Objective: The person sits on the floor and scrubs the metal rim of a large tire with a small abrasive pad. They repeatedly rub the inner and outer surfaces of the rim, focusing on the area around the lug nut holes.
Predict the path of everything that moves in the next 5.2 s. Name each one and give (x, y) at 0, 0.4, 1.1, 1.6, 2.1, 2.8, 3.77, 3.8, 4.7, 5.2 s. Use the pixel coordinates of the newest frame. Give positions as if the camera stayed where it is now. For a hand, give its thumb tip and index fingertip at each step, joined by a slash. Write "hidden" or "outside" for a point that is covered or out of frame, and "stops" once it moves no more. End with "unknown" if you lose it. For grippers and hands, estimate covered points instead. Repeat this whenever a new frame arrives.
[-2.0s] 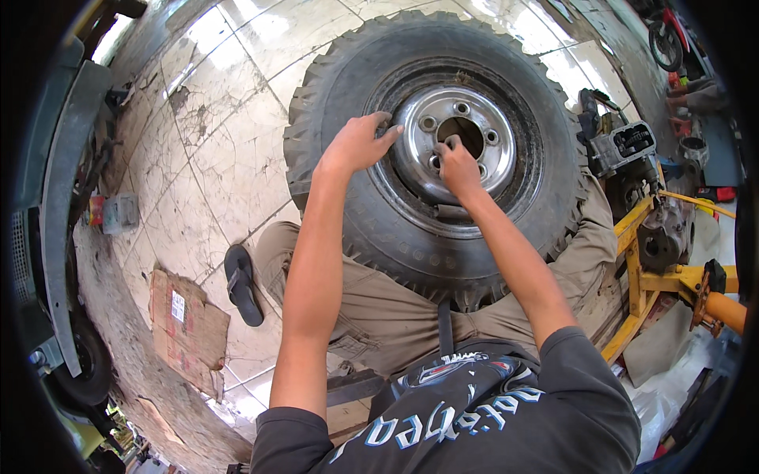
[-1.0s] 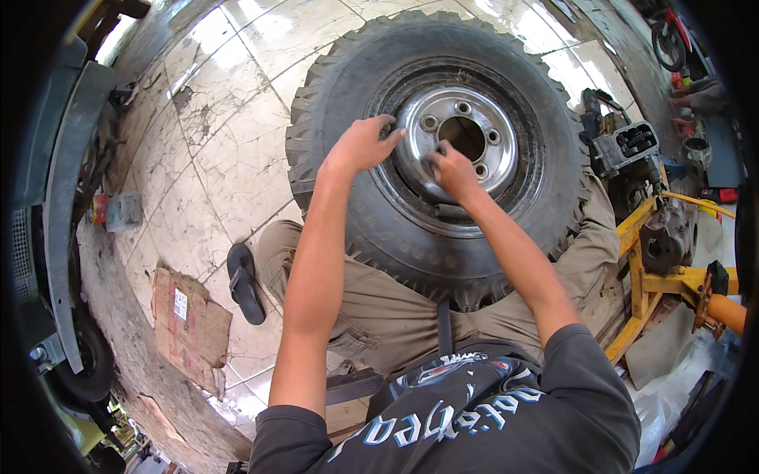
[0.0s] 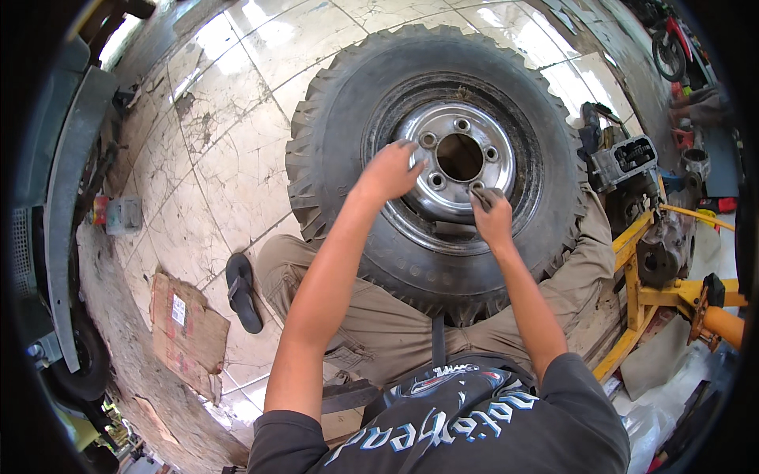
small dark abrasive pad: (482, 197) (493, 205) (498, 204) (487, 205) (440, 161) (445, 152) (441, 152) (442, 153) (439, 133) (436, 144)
left hand: (426, 163)/(415, 144) (436, 182)/(429, 163) (440, 187)/(434, 177) (421, 154)/(414, 155) (403, 133)/(393, 123) (385, 126)/(376, 117) (386, 126)/(387, 111) (387, 125)/(387, 111) (378, 119)/(372, 107) (381, 118)/(372, 108)
right hand: (473, 198)/(475, 191) (487, 204)/(491, 191) (491, 199)/(492, 191) (482, 203)/(485, 189) (438, 178)/(426, 160) (448, 169)/(432, 161) (447, 172)/(433, 165) (447, 172)/(433, 164) (436, 157)/(425, 136) (439, 158)/(427, 138)

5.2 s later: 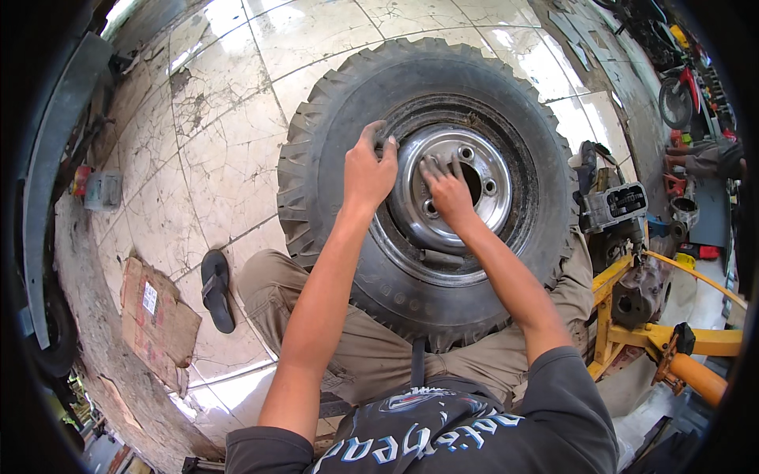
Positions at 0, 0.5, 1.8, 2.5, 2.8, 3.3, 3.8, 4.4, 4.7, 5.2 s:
small dark abrasive pad: (436, 167) (430, 171) (434, 214) (505, 243) (495, 241) (459, 247) (469, 241) (436, 192) (444, 202) (429, 196)
left hand: (391, 138)/(382, 124) (399, 142)/(385, 126) (410, 153)/(397, 135) (419, 211)/(420, 194) (423, 212)/(420, 192) (456, 232)/(453, 221) (455, 225)/(450, 212) (354, 193)/(294, 179) (363, 202)/(302, 184) (345, 184)/(286, 159)
right hand: (437, 182)/(429, 159) (431, 189)/(422, 166) (439, 226)/(431, 207) (504, 239)/(505, 234) (485, 234)/(487, 233) (466, 251)/(460, 239) (483, 228)/(473, 227) (433, 195)/(440, 192) (435, 203)/(441, 202) (421, 192)/(424, 196)

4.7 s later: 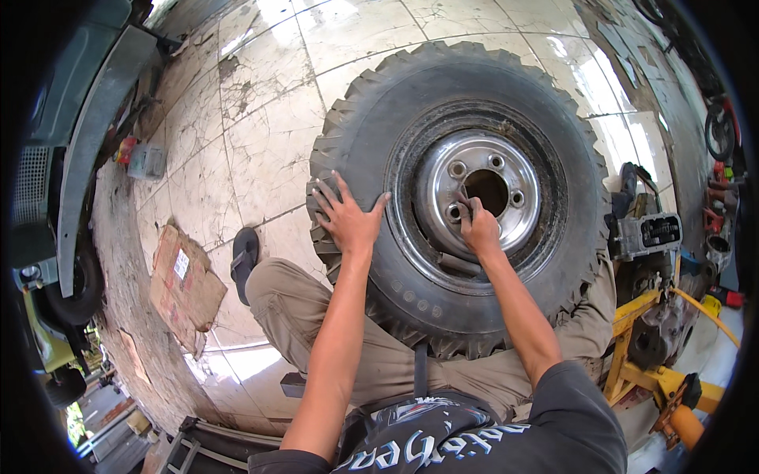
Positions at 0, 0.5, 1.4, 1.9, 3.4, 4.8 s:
small dark abrasive pad: (470, 206) (454, 199) (462, 185) (461, 205) (519, 199) (517, 208)
left hand: (388, 198)/(331, 175) (372, 179)/(319, 150) (387, 192)/(360, 164) (444, 215)/(437, 185) (467, 187)/(448, 150) (452, 193)/(447, 154)
right hand: (459, 206)/(467, 206) (446, 194)/(450, 198) (465, 195)/(468, 184) (462, 215)/(465, 209) (498, 203)/(517, 191) (493, 210)/(516, 193)

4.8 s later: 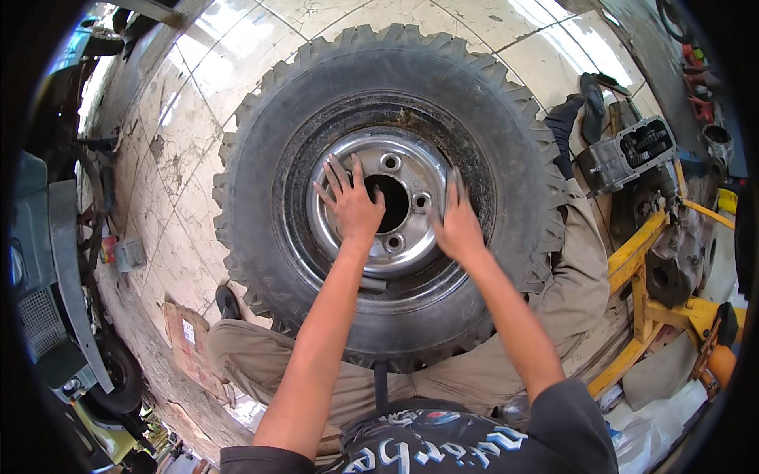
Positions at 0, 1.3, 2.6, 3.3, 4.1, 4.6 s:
small dark abrasive pad: (453, 184) (457, 216) (450, 159) (443, 149) (453, 214) (448, 170)
right hand: (424, 196)/(447, 167) (422, 218)/(457, 197) (418, 174)/(448, 148) (419, 167)/(446, 145) (429, 217)/(454, 194) (428, 183)/(447, 158)

